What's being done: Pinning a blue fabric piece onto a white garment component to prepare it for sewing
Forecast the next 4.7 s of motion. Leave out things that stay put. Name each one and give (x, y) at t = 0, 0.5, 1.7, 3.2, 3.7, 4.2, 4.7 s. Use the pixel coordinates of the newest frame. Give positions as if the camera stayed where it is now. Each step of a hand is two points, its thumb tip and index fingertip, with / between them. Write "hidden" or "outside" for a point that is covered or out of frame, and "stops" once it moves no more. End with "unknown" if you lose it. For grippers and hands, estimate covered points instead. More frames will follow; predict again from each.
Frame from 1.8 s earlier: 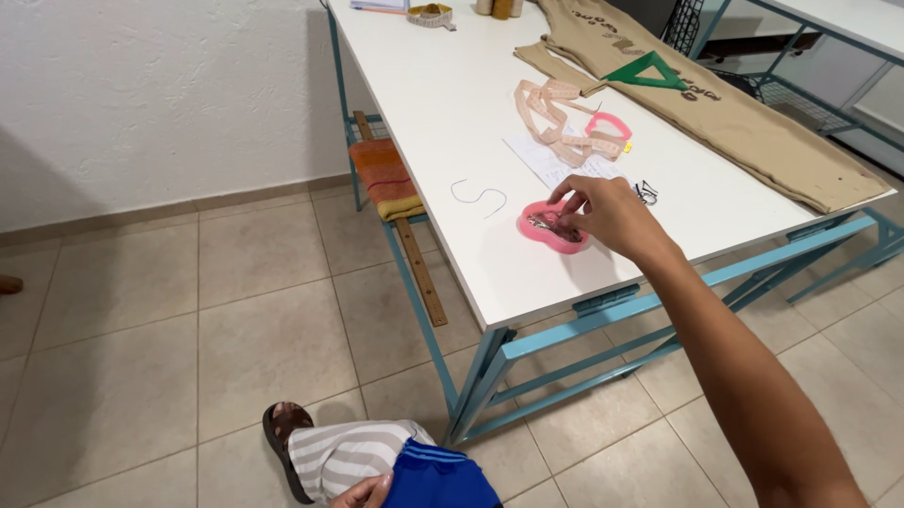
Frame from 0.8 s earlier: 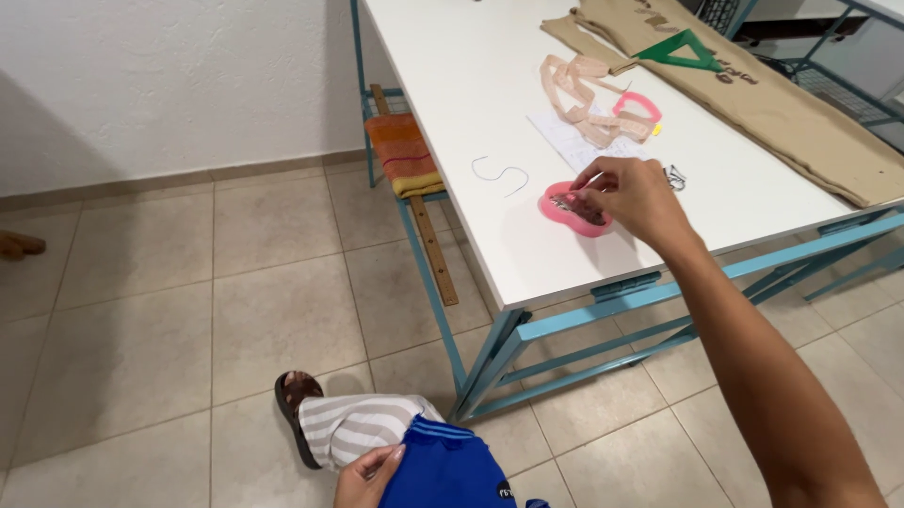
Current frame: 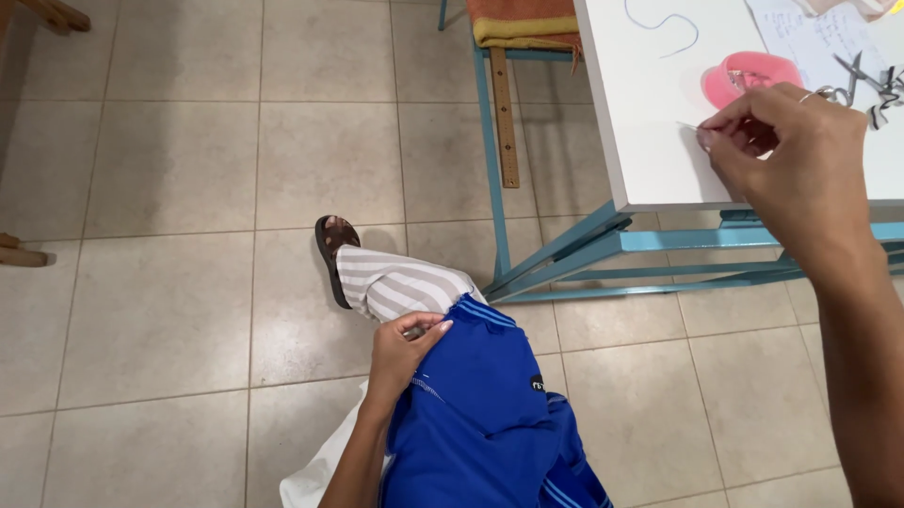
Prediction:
blue and white garment: (473, 423) (458, 437) (462, 448) (467, 432) (464, 422) (486, 389) (483, 373)
silver sewing pin: (689, 127) (451, 333) (459, 337) hidden hidden hidden hidden
left hand: (449, 325)/(447, 319) (450, 325)/(444, 315) (455, 330)/(458, 323) (462, 336)/(458, 320) (444, 332)/(449, 335) stops
right hand: (707, 139)/(716, 130) (458, 340)/(456, 332) (458, 345)/(463, 344) (463, 325)/(464, 314) (455, 306)/(458, 301) (769, 107)/(786, 94) (782, 86)/(775, 87)

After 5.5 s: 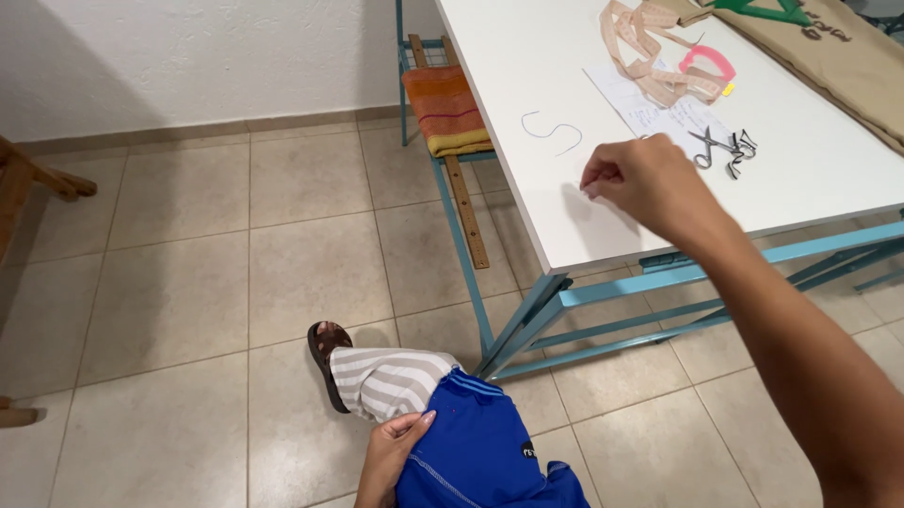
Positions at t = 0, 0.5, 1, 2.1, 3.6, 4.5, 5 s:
blue and white garment: (477, 452) (476, 454) (476, 456) outside outside outside outside
silver sewing pin: hidden hidden (582, 183) (436, 431) (427, 439) hidden hidden
left hand: (434, 416)/(438, 417) (434, 415)/(438, 416) (434, 415)/(438, 415) (429, 431)/(421, 421) (424, 425)/(422, 419) (408, 418)/(414, 403) (421, 456)/(413, 459)
right hand: (596, 189)/(588, 187) (593, 185)/(589, 185) (595, 178)/(591, 181) (439, 432)/(446, 430) (427, 443)/(431, 440) (448, 391)/(456, 370) (483, 396)/(487, 381)

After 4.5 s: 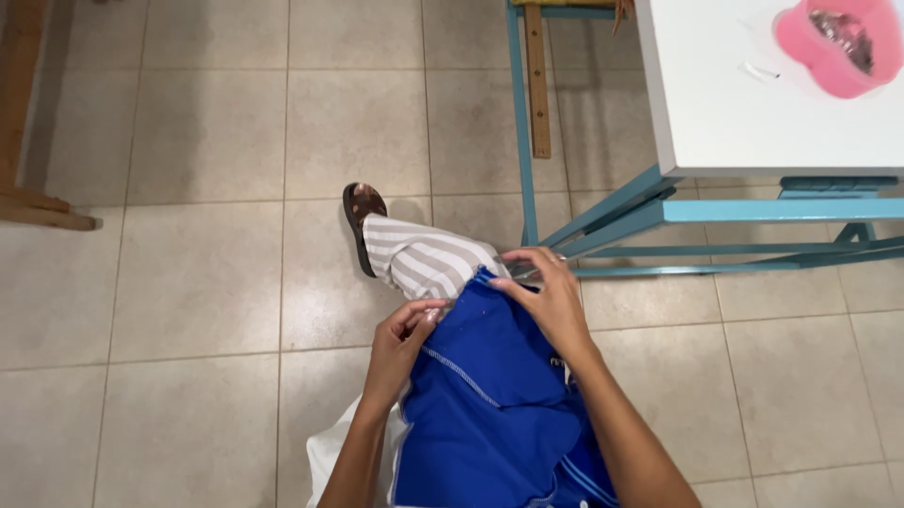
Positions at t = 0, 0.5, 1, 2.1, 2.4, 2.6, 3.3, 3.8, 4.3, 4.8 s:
blue and white garment: (473, 416) (477, 414) (459, 441) (565, 502) (570, 498) outside outside (485, 424) (472, 424) (477, 419)
left hand: (440, 312)/(448, 297) (448, 352)/(439, 352) (438, 378)/(434, 367) (463, 499)/(456, 468) (443, 453)/(436, 445) (351, 458)/(359, 447) outside (370, 405)/(359, 414) (361, 316)/(364, 311) (448, 302)/(456, 329)
right hand: (486, 292)/(499, 271) (524, 304)/(532, 289) (450, 382)/(458, 362) outside outside outside outside (508, 322)/(516, 310) (465, 413)/(453, 396) (456, 423)/(447, 404)

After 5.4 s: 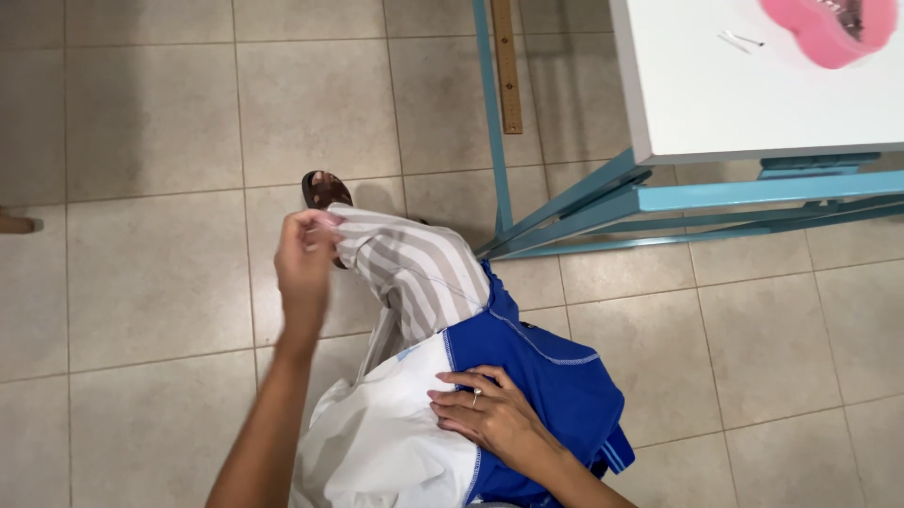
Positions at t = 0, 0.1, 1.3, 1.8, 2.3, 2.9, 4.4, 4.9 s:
blue and white garment: (459, 416) (461, 415) (472, 415) (469, 418) (470, 421) (515, 373) (473, 422) (479, 415)
dark-headed sewing pin: (749, 40) (749, 40) (749, 40) (749, 40) (749, 40) hidden (486, 352) (486, 354)
left hand: (335, 227)/(337, 221) (403, 261)/(410, 244) (464, 336)/(454, 330) (458, 334)/(456, 326) (465, 332)/(455, 331) (465, 331)/(457, 331) (477, 336)/(477, 331) (479, 336)/(480, 332)
right hand: (438, 422)/(428, 405) (440, 422)/(428, 405) (489, 372)/(495, 364) (479, 378)/(477, 345) (475, 382)/(466, 355) (731, 103)/(801, 17) (496, 355)/(489, 349) (483, 356)/(503, 349)

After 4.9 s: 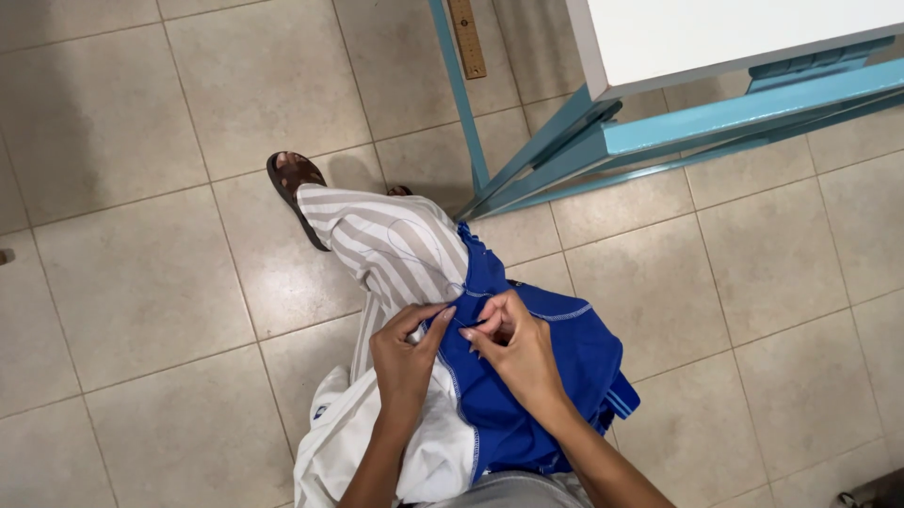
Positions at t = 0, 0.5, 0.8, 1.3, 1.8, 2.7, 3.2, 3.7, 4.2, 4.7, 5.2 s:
blue and white garment: (463, 395) (462, 396) (460, 395) (482, 365) (464, 408) (445, 413) stops
silver sewing pin: hidden hidden hidden outside hidden hidden hidden hidden hidden (428, 329) (429, 330)
left hand: (453, 314)/(453, 309) (455, 316)/(456, 307) (445, 314)/(446, 306) (432, 320)/(433, 308) (430, 351)/(407, 333) (422, 354)/(412, 370) (419, 355)/(409, 370) (436, 344)/(419, 348) (429, 350)/(426, 366) (433, 349)/(416, 367) (432, 349)/(417, 365)
right hand: (462, 332)/(481, 323) (454, 331)/(480, 326) (449, 339)/(479, 332) (536, 282)/(553, 275) (631, 29)/outside (746, 53)/(731, 30) unknown

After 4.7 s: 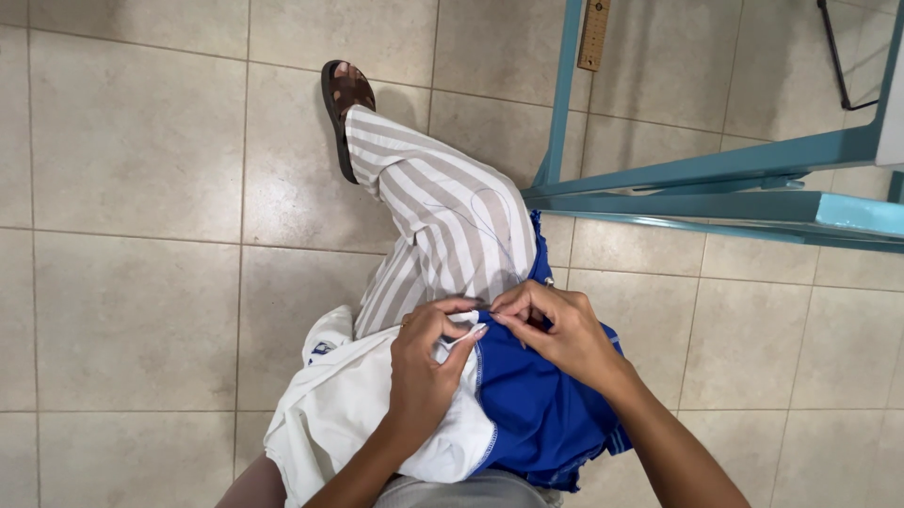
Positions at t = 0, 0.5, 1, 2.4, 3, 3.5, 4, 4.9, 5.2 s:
silver sewing pin: (486, 310) (486, 312) (488, 311) (474, 334) (473, 343) hidden hidden hidden hidden
left hand: (481, 332)/(460, 345) (478, 331)/(459, 343) (477, 331)/(459, 340) (460, 338)/(455, 349) (468, 331)/(443, 329) (477, 337)/(472, 331) (502, 328)/(490, 311) (495, 324)/(499, 320) (496, 322)/(499, 321)
right hand: (497, 323)/(509, 321) (498, 323)/(506, 318) (499, 318)/(505, 314) (476, 336)/(480, 347) (478, 340)/(484, 348) (510, 337)/(499, 308) (502, 325)/(499, 309) (492, 336)/(504, 331) (496, 336)/(502, 344)

